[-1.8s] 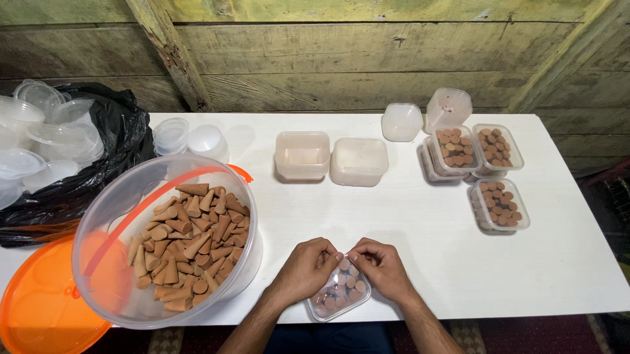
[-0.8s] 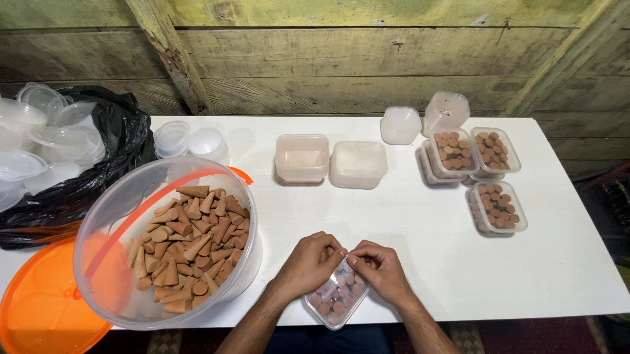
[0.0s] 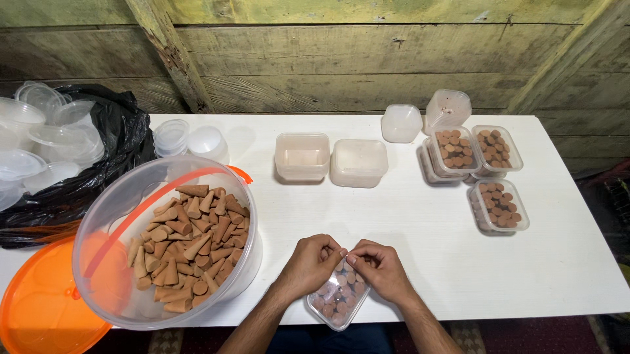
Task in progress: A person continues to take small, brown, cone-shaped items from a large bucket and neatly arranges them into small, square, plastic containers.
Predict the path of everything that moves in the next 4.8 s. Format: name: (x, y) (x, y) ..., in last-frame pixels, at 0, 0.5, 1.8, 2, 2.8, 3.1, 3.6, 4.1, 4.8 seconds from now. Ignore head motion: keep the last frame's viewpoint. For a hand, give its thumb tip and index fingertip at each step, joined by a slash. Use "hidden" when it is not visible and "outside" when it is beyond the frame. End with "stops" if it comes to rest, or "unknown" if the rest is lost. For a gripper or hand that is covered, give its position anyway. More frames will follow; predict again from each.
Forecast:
lidded clear plastic container filled with cones: (338, 295) (338, 293) (329, 265) (333, 254) (452, 210) (460, 207) (465, 206) (467, 206) (459, 206)
left hand: (343, 250)/(340, 260) (337, 250)/(333, 258) (330, 271)/(306, 227) (333, 262)/(307, 221) (436, 232)/(437, 209) (443, 226)/(444, 205) (448, 226)/(449, 204) (452, 226)/(452, 205) (313, 221)/(313, 215)
right hand: (348, 257)/(345, 263) (354, 260)/(346, 259) (355, 269)/(346, 249) (362, 260)/(354, 251) (467, 240)/(473, 228) (472, 240)/(480, 226) (473, 241)/(485, 226) (474, 242)/(486, 227) (330, 184)/(325, 173)

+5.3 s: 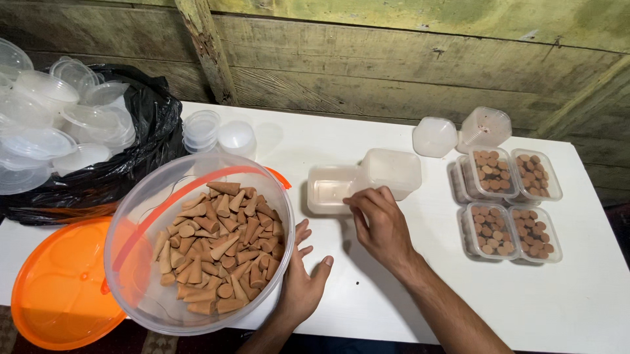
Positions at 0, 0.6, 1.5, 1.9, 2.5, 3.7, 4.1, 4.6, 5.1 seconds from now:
stack of empty clear plastic containers: (333, 190) (350, 271) (350, 274) (350, 272) (347, 238) (331, 173) (333, 168) stops
single clear plastic container: hidden hidden (353, 270) (363, 265) (369, 311) (359, 306) stops
left hand: (327, 260)/(305, 223) (352, 307)/(325, 238) (350, 304)/(330, 244) (350, 302)/(330, 240) (346, 266)/(324, 211) (315, 184)/(301, 173) (318, 180)/(301, 170) (324, 184)/(304, 174) (331, 270)/(320, 243)
right hand: (355, 207)/(345, 201) (386, 274)/(383, 259) (379, 247)/(383, 256) (390, 243)/(390, 248) (389, 282)/(389, 287) (369, 195)/(357, 189) (373, 197)/(360, 191) (421, 194)/(417, 199) (386, 289)/(381, 282)

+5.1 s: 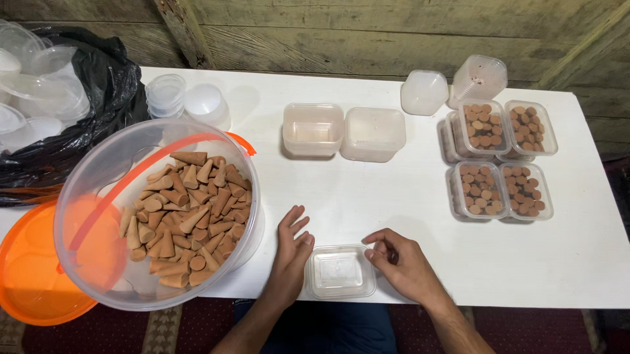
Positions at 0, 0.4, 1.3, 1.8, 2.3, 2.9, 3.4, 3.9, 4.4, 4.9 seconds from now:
single clear plastic container: (342, 271) (347, 270) (345, 257) (345, 257) (345, 257) (345, 257) (345, 257) (345, 257) (345, 257) (333, 263)
small brown cone: hidden hidden hidden hidden hidden hidden hidden (144, 220) (341, 227) (334, 254)
left hand: (309, 236)/(299, 209) (325, 235)/(317, 208) outside/(252, 334) (95, 220)/(126, 199) (65, 194)/(101, 178) (86, 203)/(96, 167) (78, 200)/(87, 162) (69, 207)/(73, 172) (321, 316)/(321, 304) (330, 306)/(319, 225)
right hand: (368, 252)/(364, 246) (367, 246)/(366, 250) (305, 213)/(303, 200) (171, 154)/(157, 146) (173, 192)/(171, 191) (198, 203)/(181, 205) (158, 227)/(173, 225) (133, 226)/(152, 221) (348, 231)/(341, 223) (345, 258)/(337, 256)

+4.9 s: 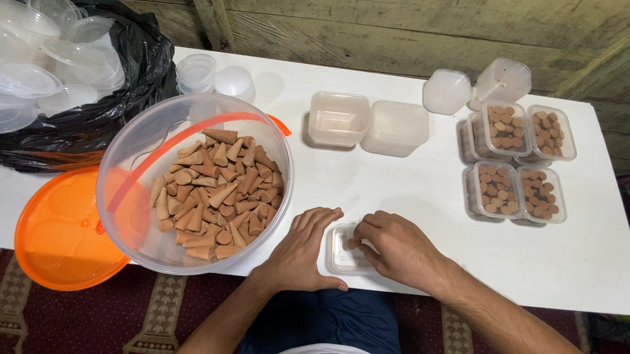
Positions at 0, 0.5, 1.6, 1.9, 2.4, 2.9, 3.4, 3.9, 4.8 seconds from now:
small brown cone: (352, 243) hidden (339, 237) stops
left hand: (347, 292)/(341, 213) (346, 275)/(339, 210) (338, 272)/(338, 210) (348, 307)/(336, 218) (216, 279)/(223, 242) (180, 174)/(189, 165) (242, 180)/(233, 161) (236, 183)/(227, 171) (223, 173)/(219, 170)
right hand: (363, 247)/(355, 245) (353, 240)/(346, 237) (360, 230)/(356, 231) (359, 232)/(366, 227) (249, 157)/(248, 153) (215, 128)/(208, 123) (213, 129)/(208, 124) (213, 133)/(208, 124) (213, 135)/(210, 126)

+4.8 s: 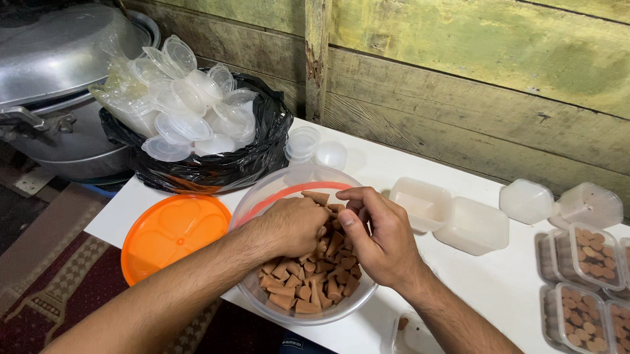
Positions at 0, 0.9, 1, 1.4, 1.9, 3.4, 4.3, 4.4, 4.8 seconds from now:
small brown cone: hidden hidden hidden (370, 254) (469, 341) (410, 327) stops
left hand: (321, 234)/(315, 230) (328, 232)/(326, 224) (325, 229)/(323, 222) (367, 258)/(375, 242) (468, 347)/(482, 334) outside/(411, 292) outside/(410, 292) stops
right hand: (345, 210)/(339, 199) (346, 209)/(338, 201) (349, 209)/(340, 201) (404, 247)/(400, 233) (471, 347)/(464, 324) (425, 334)/(414, 323) (417, 331)/(410, 323) (418, 331)/(411, 323) (435, 332)/(429, 332)

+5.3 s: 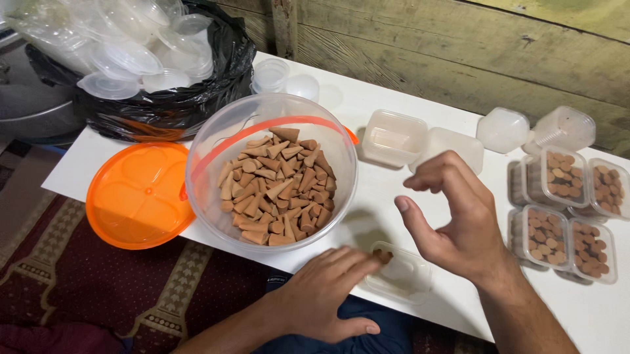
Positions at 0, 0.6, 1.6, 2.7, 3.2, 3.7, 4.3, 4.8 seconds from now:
small brown cone: hidden hidden hidden hidden (253, 153) (273, 187) (397, 272) (441, 273)
left hand: (377, 331)/(386, 258) (234, 162)/(256, 148) (253, 199)/(268, 191) (250, 173)/(264, 170) (241, 173)/(253, 158) (262, 190)/(267, 169) (384, 270)/(398, 270) (426, 272)/(418, 260)
right hand: (401, 195)/(414, 188) (300, 128)/(282, 125) (313, 144)/(289, 145) (312, 161)/(290, 155) (308, 157)/(286, 150) (331, 179)/(303, 177) (468, 245)/(435, 246) (459, 289)/(462, 276)

